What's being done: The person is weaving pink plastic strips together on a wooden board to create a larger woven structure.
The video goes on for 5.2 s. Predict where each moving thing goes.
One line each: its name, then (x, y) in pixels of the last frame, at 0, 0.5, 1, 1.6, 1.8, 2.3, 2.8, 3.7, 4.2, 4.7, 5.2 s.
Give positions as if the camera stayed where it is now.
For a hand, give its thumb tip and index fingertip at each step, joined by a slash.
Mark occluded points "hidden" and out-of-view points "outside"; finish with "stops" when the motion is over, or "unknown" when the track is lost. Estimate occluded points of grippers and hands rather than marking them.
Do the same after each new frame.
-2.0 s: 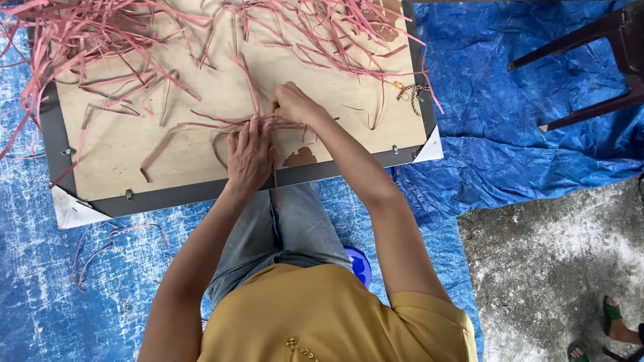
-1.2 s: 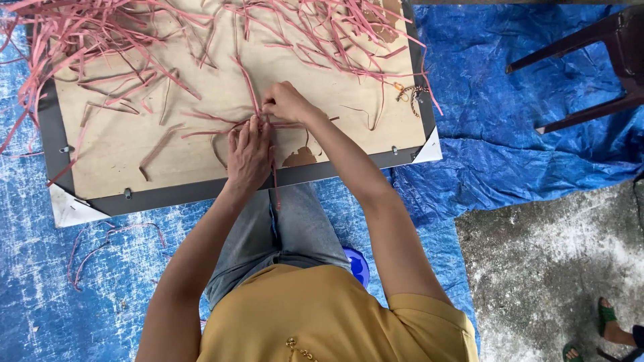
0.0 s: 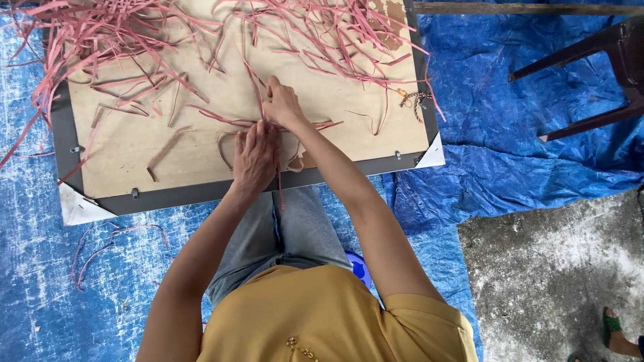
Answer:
left hand: (278, 149)/(274, 127) (276, 148)/(274, 127) (279, 149)/(275, 132) (278, 150)/(274, 129) (278, 151)/(271, 127) (269, 139)/(261, 122) (269, 139)/(264, 126) (267, 135)/(269, 128) (264, 134)/(268, 129) (262, 133)/(263, 125) (267, 134)/(264, 127)
right hand: (271, 102)/(270, 97) (299, 121)/(283, 127) (263, 121)/(267, 120) (277, 122)/(274, 120) (279, 126)/(273, 124) (278, 130)/(273, 124) (276, 131)/(271, 127) stops

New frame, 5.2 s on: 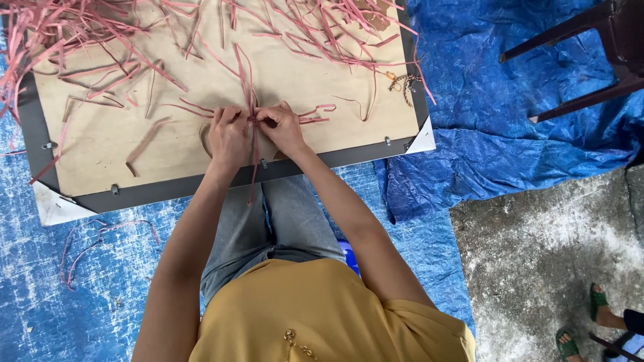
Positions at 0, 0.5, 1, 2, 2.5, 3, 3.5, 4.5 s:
pink plastic strip: hidden hidden hidden hidden outside (272, 13) (372, 26) outside
right hand: (258, 120)/(257, 119) (261, 120)/(260, 118) (264, 116)/(251, 100) (327, 44)/(323, 32) outside (284, 20)/(279, 21) (381, 31)/(376, 31) outside/(336, 5)

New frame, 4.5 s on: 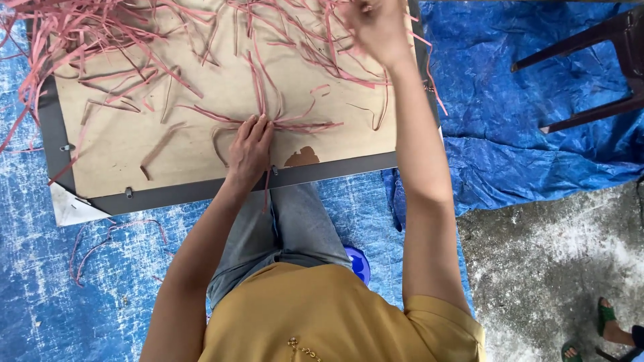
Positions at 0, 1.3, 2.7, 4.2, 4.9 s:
pink plastic strip: (354, 8) (257, 93) (265, 92) (266, 90) (270, 106)
right hand: (345, 2)/(352, 20) (267, 111)/(264, 103) (270, 94)/(268, 91) (273, 102)/(267, 89) (278, 105)/(274, 107)

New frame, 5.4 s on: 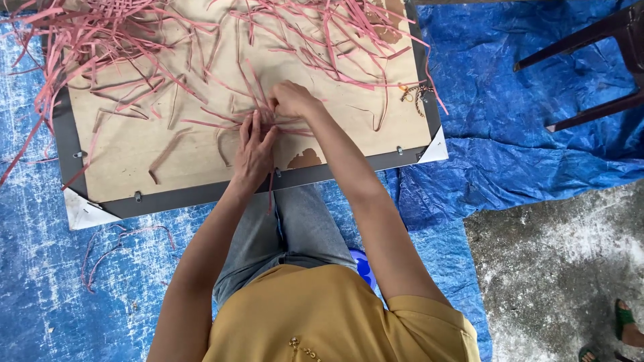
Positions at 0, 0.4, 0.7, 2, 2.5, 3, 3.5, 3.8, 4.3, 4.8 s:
left hand: (268, 140)/(275, 128) (269, 141)/(275, 127) (270, 141)/(275, 127) (269, 138)/(276, 129) (269, 137)/(274, 130) (270, 135)/(266, 134) (268, 132)/(264, 131) stops
right hand: (279, 109)/(275, 114) (281, 113)/(277, 114) (277, 117)/(275, 119) (285, 114)/(277, 119) (281, 132)/(281, 127) (276, 129)/(278, 129) (275, 129)/(275, 129) (273, 137)/(275, 132) stops

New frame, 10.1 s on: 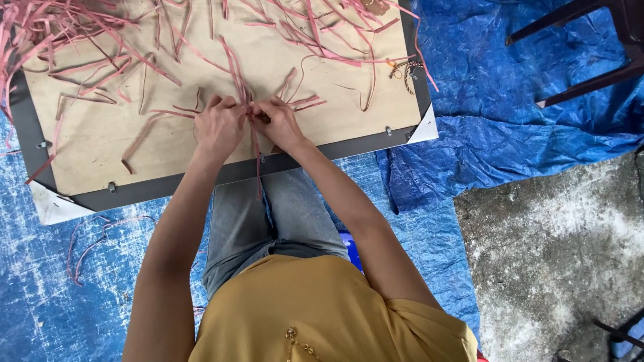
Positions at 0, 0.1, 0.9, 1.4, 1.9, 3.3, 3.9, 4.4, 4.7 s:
pink plastic strip: hidden hidden hidden hidden hidden (327, 23) (340, 26) outside outside
left hand: (243, 118)/(242, 116) (242, 117)/(242, 117) (243, 110)/(243, 118) (246, 111)/(246, 109) (248, 114)/(239, 105) (247, 117)/(253, 104) stops
right hand: (253, 116)/(254, 113) (253, 114)/(254, 113) (252, 113)/(256, 113) (254, 114)/(254, 111) (251, 113)/(255, 107) (327, 28)/(325, 21) (340, 41)/(337, 33) (337, 4)/outside (290, 33)/(284, 9)

